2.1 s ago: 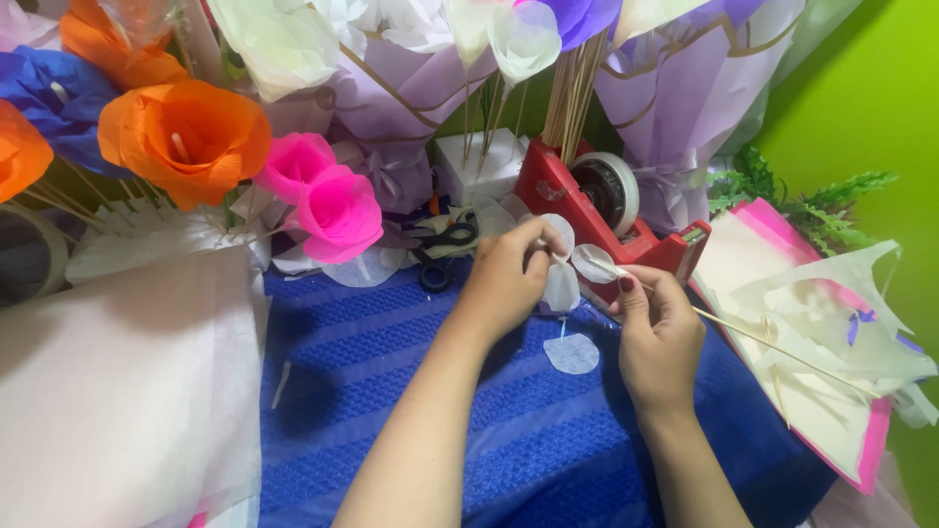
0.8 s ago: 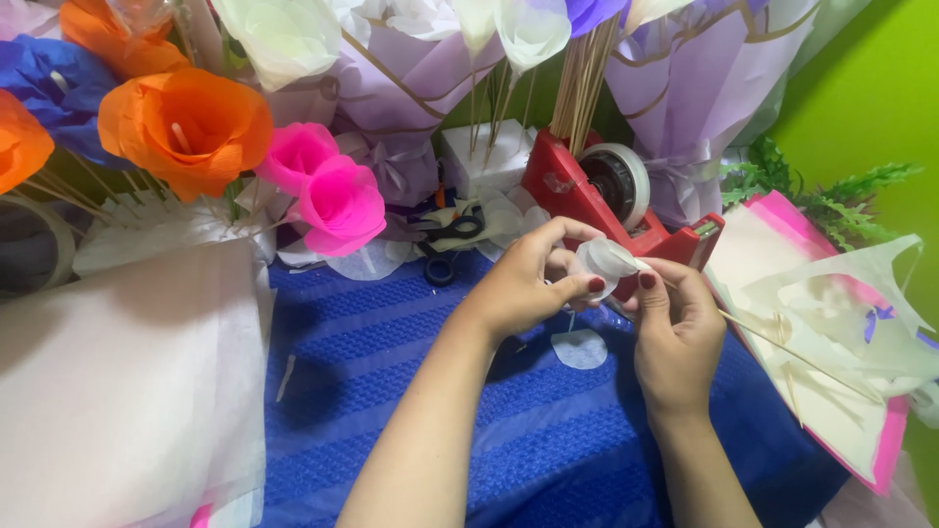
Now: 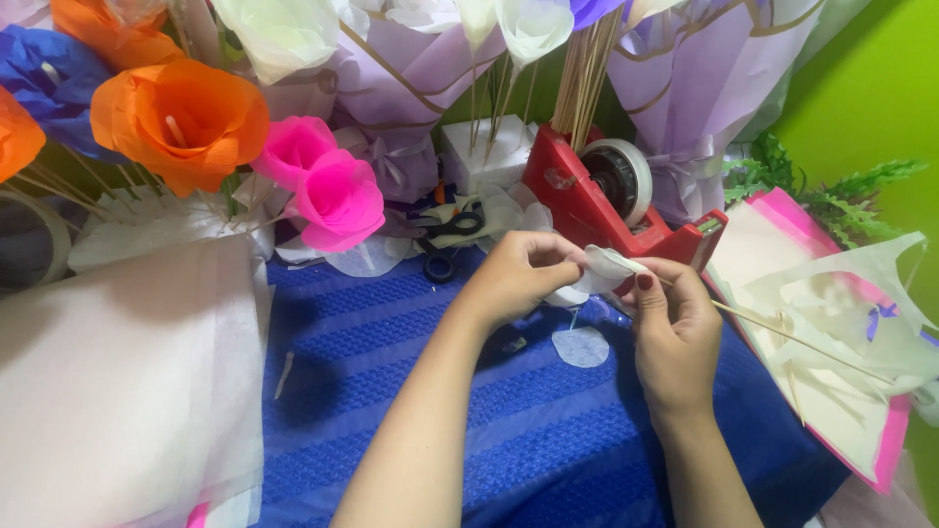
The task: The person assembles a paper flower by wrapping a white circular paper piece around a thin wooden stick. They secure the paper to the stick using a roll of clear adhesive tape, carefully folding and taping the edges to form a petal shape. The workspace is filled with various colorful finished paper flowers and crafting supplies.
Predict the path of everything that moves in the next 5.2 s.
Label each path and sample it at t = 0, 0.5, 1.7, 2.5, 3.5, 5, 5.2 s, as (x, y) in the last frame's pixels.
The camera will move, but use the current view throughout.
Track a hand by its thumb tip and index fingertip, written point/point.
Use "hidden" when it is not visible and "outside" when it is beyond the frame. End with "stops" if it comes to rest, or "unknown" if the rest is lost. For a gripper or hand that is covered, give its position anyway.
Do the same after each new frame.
left hand: (581, 274)/(591, 263) (576, 259)/(597, 257) (590, 280)/(607, 256) (596, 287)/(610, 258) (608, 262)/(619, 249) (590, 218)/(616, 239) (614, 255)/(614, 246)
right hand: (642, 269)/(631, 261) (634, 270)/(623, 261) (619, 277)/(614, 262) (616, 280)/(618, 259) (625, 276)/(622, 262) stops

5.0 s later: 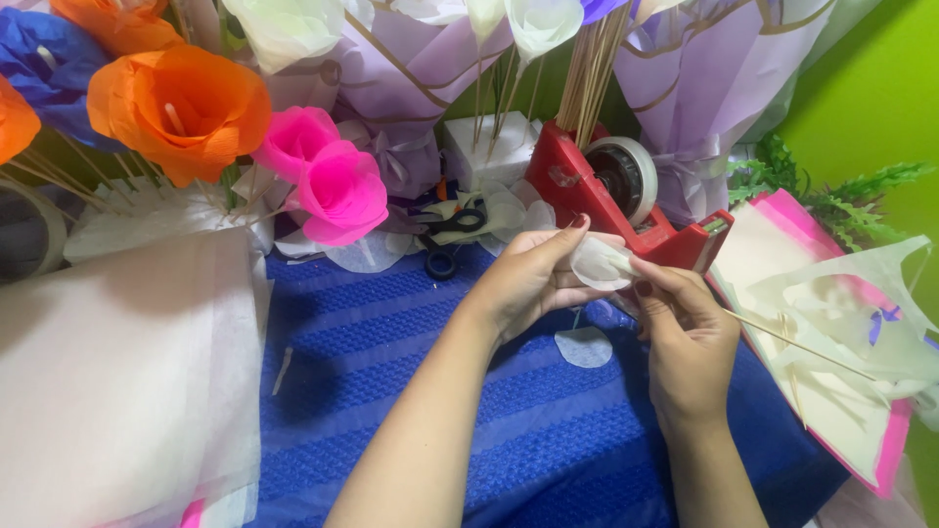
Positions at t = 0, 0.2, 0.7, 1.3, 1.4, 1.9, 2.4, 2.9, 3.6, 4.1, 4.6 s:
wooden stick with white paper bud: (732, 315) (730, 313) (723, 308) (725, 310) (725, 310) (728, 311) (729, 306) (685, 323) (689, 320) (673, 325) (733, 278)
white round paper petal: (600, 264) (597, 265) (593, 265) (589, 270) (589, 270) (581, 269) (587, 273) (585, 278) (579, 274) (575, 275) hidden
left hand: (594, 217)/(619, 239) (618, 255)/(617, 246) (619, 278)/(619, 255) (614, 284)/(615, 265) (617, 287)/(619, 268) (609, 287)/(608, 275) (615, 290)/(605, 273) (601, 295)/(611, 282) (599, 290)/(609, 281) (587, 286)/(599, 273) (600, 271)/(593, 266)
right hand: (633, 277)/(635, 255) (627, 278)/(630, 257) (623, 276)/(628, 250) (619, 285)/(628, 280) (621, 285)/(629, 279) (612, 285)/(621, 277) (616, 283)/(625, 272) (729, 202)/(715, 204) (712, 256)/(691, 275) (717, 253)/(711, 266) (631, 293)/(630, 281)

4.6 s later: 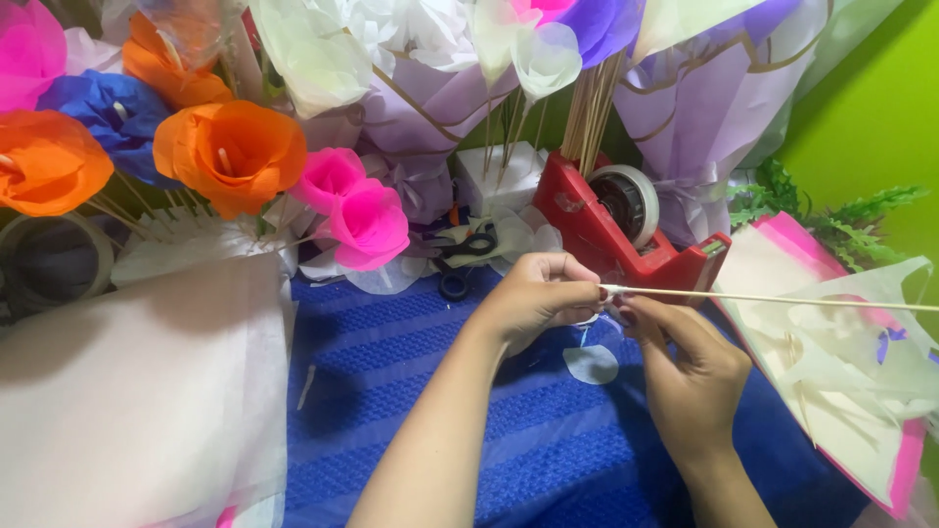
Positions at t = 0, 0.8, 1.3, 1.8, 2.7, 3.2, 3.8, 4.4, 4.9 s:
wooden stick with white paper bud: (726, 296) (690, 285) (739, 289) (760, 285) (757, 335) (757, 339) (754, 341) (754, 339) (760, 344)
left hand: (602, 291)/(595, 287) (616, 300)/(615, 298) (653, 325)/(642, 316) (666, 309)/(660, 301) (611, 253)/(607, 268) (620, 292)/(609, 283) (615, 275)/(617, 292) (621, 297)/(620, 291) (583, 242)/(580, 255)
right hand: (631, 311)/(629, 300) (626, 305)/(627, 287) (653, 293)/(660, 262) (680, 309)/(685, 285) (655, 305)/(648, 298) (644, 303)/(638, 287) (644, 305)/(641, 288) (636, 307)/(631, 298) (650, 304)/(644, 294)

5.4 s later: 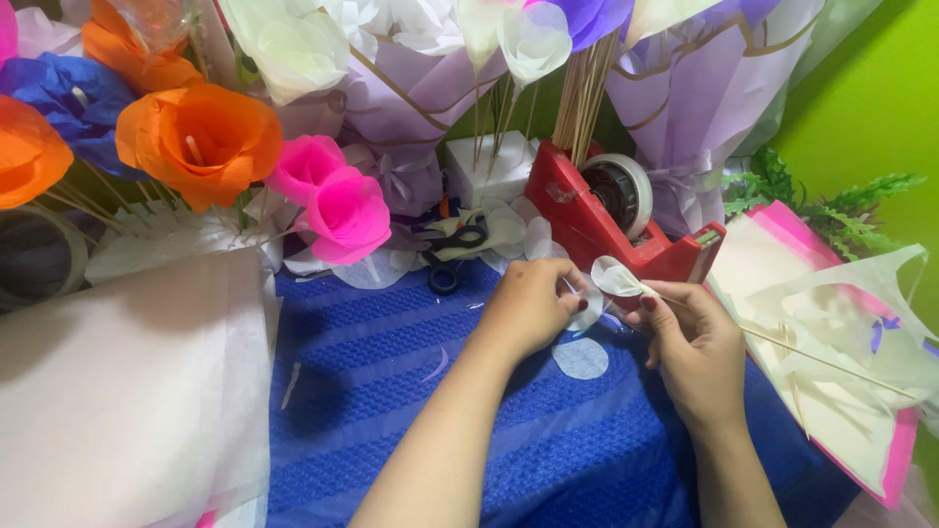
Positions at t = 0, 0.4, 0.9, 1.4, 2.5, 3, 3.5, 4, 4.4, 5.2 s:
wooden stick with white paper bud: (756, 334) (764, 339) (767, 341) (770, 343) (712, 309) (711, 316) (722, 319) stops
white round paper petal: (584, 304) (597, 303) (590, 297) (597, 297) (613, 302) (605, 277) (612, 297) (617, 301) (615, 306) (619, 298)
left hand: (578, 300)/(584, 293) (599, 296)/(601, 274) (583, 276)/(591, 276) (600, 278)/(601, 274) (612, 314)/(624, 309) (600, 287)/(619, 254) (616, 297)/(624, 293) (595, 290)/(613, 284) (584, 307)/(642, 291) (607, 270)/(630, 276)
right hand: (645, 295)/(639, 281) (651, 294)/(651, 273) (657, 293)/(657, 274) (675, 290)/(667, 278) (625, 321)/(655, 312) (654, 308)/(649, 329) (661, 304)/(660, 323) stops

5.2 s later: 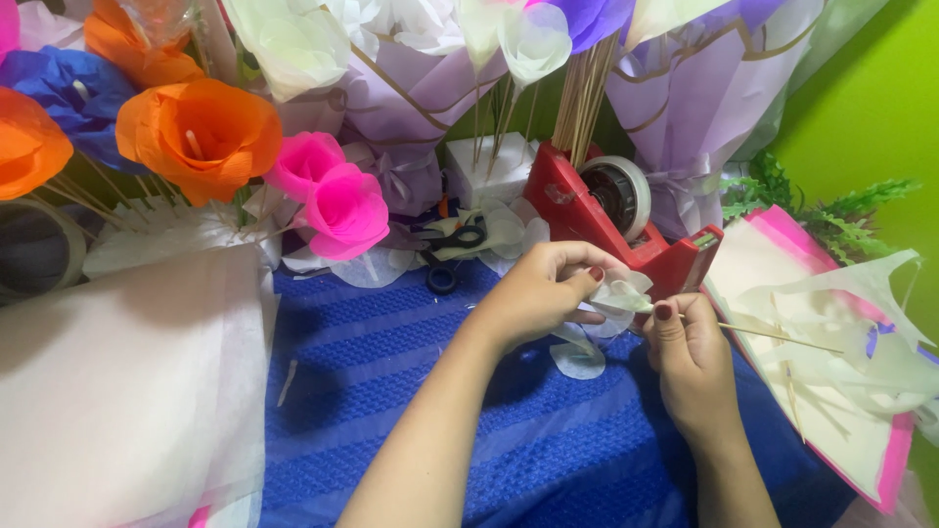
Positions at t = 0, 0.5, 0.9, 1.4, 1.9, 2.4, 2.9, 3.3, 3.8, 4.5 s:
wooden stick with white paper bud: (723, 326) (718, 323) (721, 325) (709, 307) (697, 319) (693, 316) (689, 323) (679, 310) (666, 333) (673, 331)
left hand: (605, 272)/(628, 279) (623, 318)/(638, 293) (614, 296)/(635, 295) (594, 285)/(632, 279) (588, 289)/(622, 290) (584, 292)/(622, 282) (585, 293)/(623, 287) (592, 293)/(636, 294) (636, 328)/(646, 329) (672, 347)/(659, 343)
right hand: (663, 305)/(659, 324) (654, 309)/(648, 330) (657, 308)/(652, 331) (684, 304)/(679, 286) (693, 213)/(695, 259) (725, 258)/(719, 281) (709, 276)/(702, 291) (681, 304)/(666, 295) (691, 320)/(682, 303) (679, 340)/(667, 320)

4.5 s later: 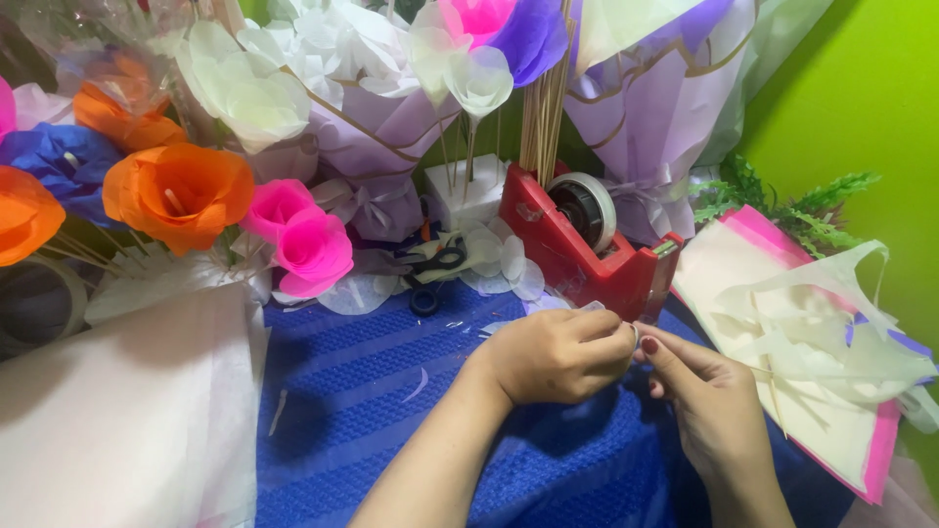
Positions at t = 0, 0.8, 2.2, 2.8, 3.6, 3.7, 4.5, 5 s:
wooden stick with white paper bud: (637, 337) hidden (688, 327) (649, 315) (741, 349) (741, 347) (729, 348) (726, 348)
white round paper petal: hidden hidden (634, 300) (630, 323) (614, 307) (616, 307) (605, 298) (605, 297)
left hand: (629, 354)/(618, 351) (651, 378)/(637, 356) (634, 324)/(632, 325) (631, 340)/(638, 331) (590, 280)/(619, 284) (598, 282)/(623, 301) (612, 306)/(622, 305) (612, 321)/(614, 317)
right hand: (647, 345)/(637, 326) (647, 348)/(630, 333) (654, 321)/(670, 295) (654, 325)/(663, 291) (643, 314)/(641, 303) (645, 315)/(640, 305) (645, 315)/(629, 302) (641, 321)/(624, 311)

